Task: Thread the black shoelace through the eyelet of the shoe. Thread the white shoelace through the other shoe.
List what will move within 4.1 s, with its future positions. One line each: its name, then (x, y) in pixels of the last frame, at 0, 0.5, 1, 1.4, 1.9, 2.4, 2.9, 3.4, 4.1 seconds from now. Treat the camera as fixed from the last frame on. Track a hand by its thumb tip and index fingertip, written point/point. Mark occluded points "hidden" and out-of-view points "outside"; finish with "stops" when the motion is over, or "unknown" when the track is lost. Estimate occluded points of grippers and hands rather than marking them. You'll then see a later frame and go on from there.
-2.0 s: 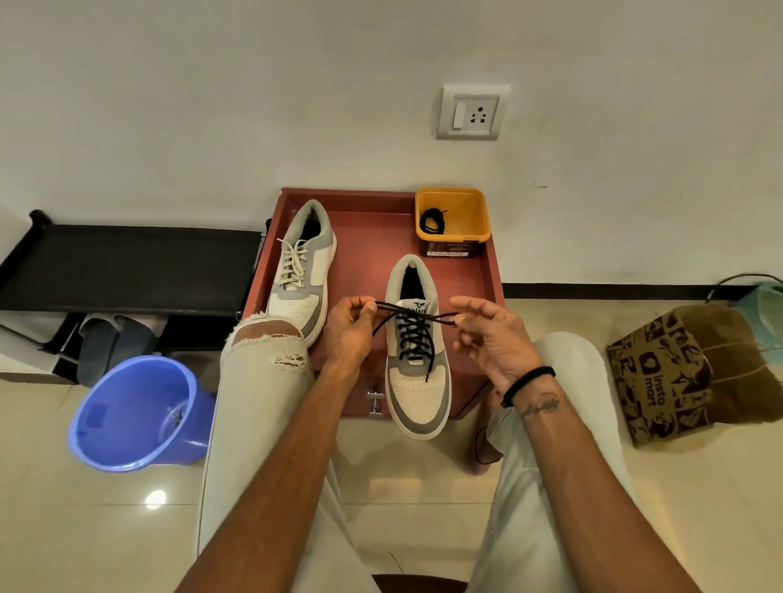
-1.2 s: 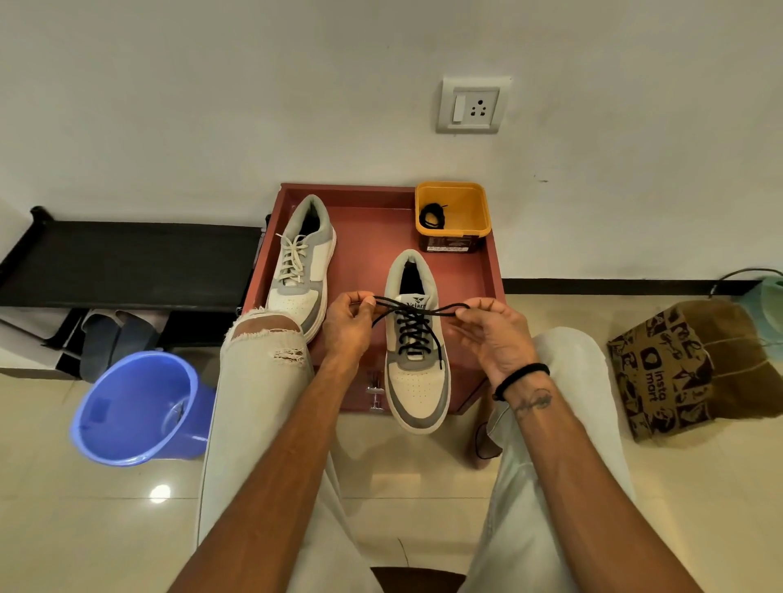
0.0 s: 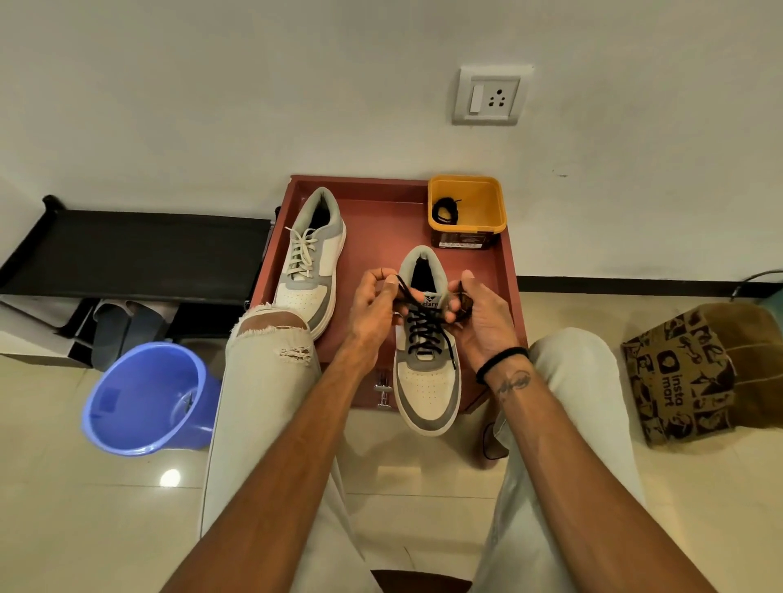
white and grey sneaker with black lace: (426, 341) (426, 341) (426, 341) (426, 341) (426, 341) (426, 341) (416, 338) (397, 308) (320, 283)
white and grey sneaker with white lace: (311, 260) (311, 260) (311, 260) (311, 260) (311, 260) (311, 260) (309, 258) (310, 257) (265, 256)
black shoelace: (425, 320) (425, 321) (423, 322) (426, 325) (423, 325) (422, 324) (312, 265) stops
left hand: (392, 278)/(397, 277) (390, 284)/(397, 279) (371, 295)/(373, 292) (405, 294)/(402, 266) (396, 321)/(392, 319) (407, 328)/(391, 308) (339, 317)/(313, 296) (340, 306)/(277, 292) (277, 299)/(267, 306)
right hand: (461, 274)/(449, 289) (457, 276)/(447, 292) (455, 287)/(459, 287) (469, 293)/(466, 297) (450, 312)/(449, 315) (444, 312)/(448, 307) (400, 386)/(438, 297) (375, 347)/(409, 300) (305, 343)/(333, 277)

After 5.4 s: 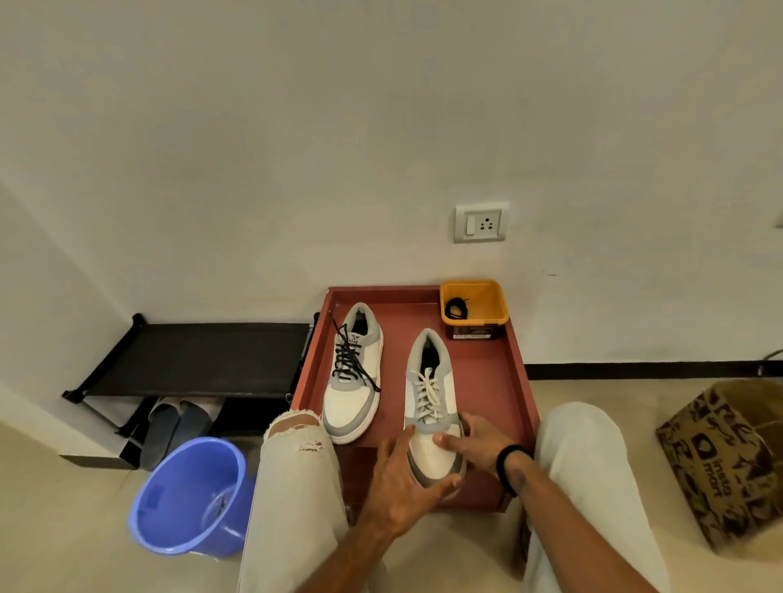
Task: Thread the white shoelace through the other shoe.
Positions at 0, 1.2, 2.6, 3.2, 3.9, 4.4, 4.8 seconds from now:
white and grey sneaker with white lace: (432, 403) (436, 407) (435, 428) stops
white shoelace: (427, 394) (436, 396) (440, 404) (431, 409) (434, 414) (442, 411) (440, 408)
left hand: (458, 477)/(414, 418) (423, 390)/(430, 371) (427, 398)/(424, 395) (416, 391)/(411, 383) (355, 353)/(360, 369) (434, 400)/(434, 390) (435, 396)/(436, 398)
right hand: (433, 439)/(433, 426) (434, 381)/(433, 371) (486, 362)/(480, 356) (439, 395)/(436, 367) (489, 373)/(502, 360) (434, 421)/(441, 375) (425, 432)/(438, 385)

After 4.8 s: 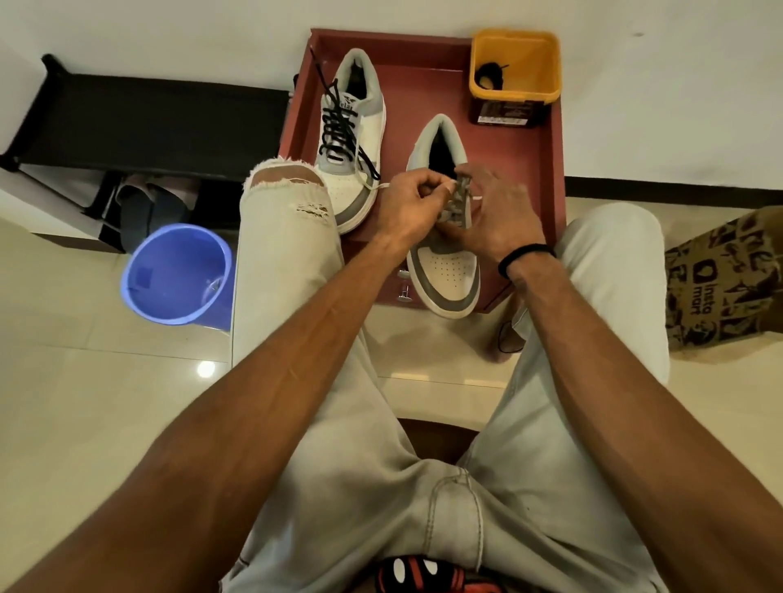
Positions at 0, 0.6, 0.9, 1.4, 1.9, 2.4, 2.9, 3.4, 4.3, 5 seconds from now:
white shoelace: (453, 202) (432, 200) (439, 210) (452, 206) (445, 209) (452, 203) (451, 208) (461, 209) (436, 205) (438, 208)
left hand: (450, 186)/(451, 189) (352, 131)/(357, 159) (414, 184)/(389, 141) (438, 188)/(432, 175) (439, 190)/(436, 173) (436, 189)/(435, 173) (438, 189)/(434, 172) (438, 187)/(435, 172) (422, 185)/(416, 177) (430, 171)/(423, 195)
right hand: (433, 226)/(456, 171) (434, 220)/(466, 171) (448, 199)/(446, 191) (487, 177)/(485, 184) (456, 189)/(452, 186) (526, 171)/(521, 165) (466, 170)/(473, 163) (496, 164)/(494, 164) (448, 216)/(459, 171) (448, 221)/(457, 175)

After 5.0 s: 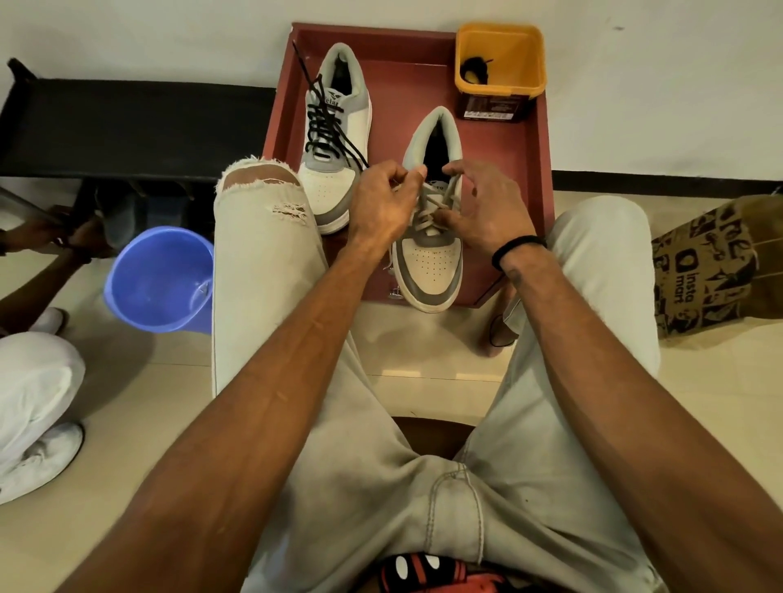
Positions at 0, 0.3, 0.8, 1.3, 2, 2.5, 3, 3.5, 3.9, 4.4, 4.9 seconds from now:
left hand: (419, 167)/(412, 191) (361, 147)/(375, 164) (423, 176)/(410, 177) (439, 188)/(434, 167) (379, 152)/(371, 141) (427, 193)/(417, 166) (430, 200)/(412, 187) (429, 196)/(411, 196) stops
right hand: (438, 216)/(446, 170) (436, 216)/(445, 170) (439, 213)/(434, 192) (435, 211)/(434, 191) (435, 215)/(433, 189) (438, 203)/(435, 192) (447, 196)/(445, 194) (440, 196)/(437, 179) (442, 194)/(439, 189) (481, 156)/(480, 154) (439, 186)/(431, 182)

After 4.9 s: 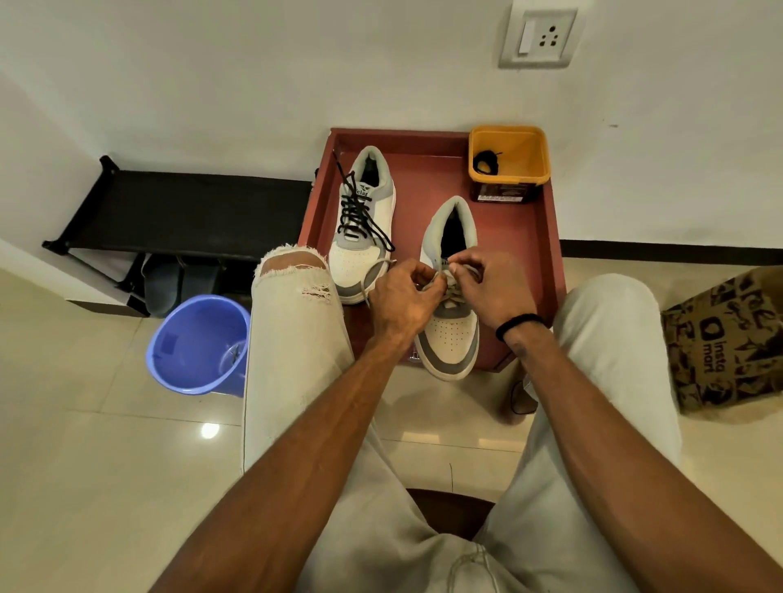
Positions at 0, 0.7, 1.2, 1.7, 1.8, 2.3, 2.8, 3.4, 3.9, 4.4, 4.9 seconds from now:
left hand: (444, 272)/(432, 274) (446, 273)/(431, 274) (447, 272)/(428, 259) (453, 279)/(450, 282) (450, 276)/(450, 283) (454, 276)/(449, 272) (416, 258)/(418, 257) (419, 247)/(420, 249) (444, 280)/(448, 250) (437, 262)/(436, 260) (381, 252)/(388, 250)
right hand: (456, 266)/(449, 262) (481, 241)/(474, 243) (497, 236)/(495, 238) (459, 297)/(454, 247) (458, 294)/(456, 249) (450, 294)/(456, 249) stops

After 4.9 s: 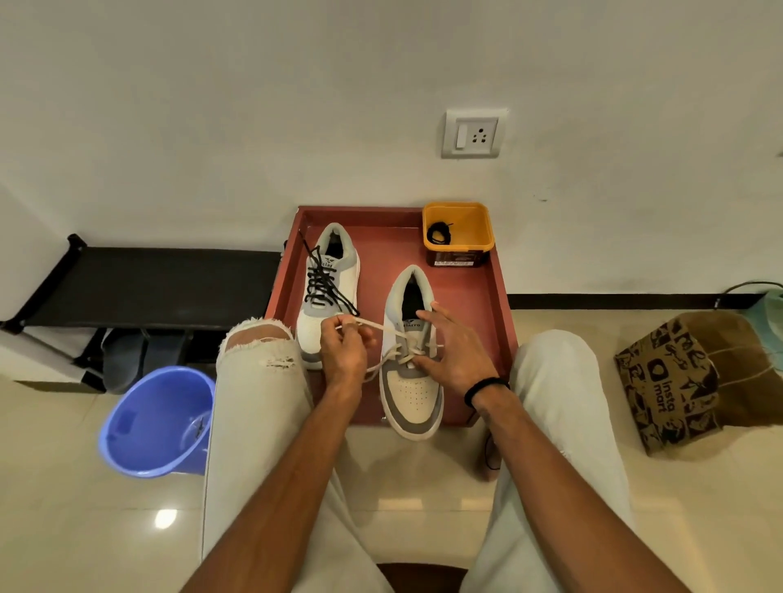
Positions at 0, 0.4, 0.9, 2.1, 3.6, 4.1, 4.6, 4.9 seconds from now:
white shoelace: (401, 342) (377, 348) (403, 351) (408, 351) (409, 348) (421, 346) (408, 355) (414, 349)
left hand: (345, 320)/(352, 317) (307, 322)/(313, 317) (396, 343)/(400, 314) (402, 344)/(396, 337) stops
right hand: (412, 360)/(418, 311) (411, 358)/(419, 312) (416, 347)/(415, 344) (411, 344)/(407, 338) (414, 334)/(408, 331) (453, 302)/(457, 302) (412, 351)/(409, 347) (424, 329)/(423, 332)

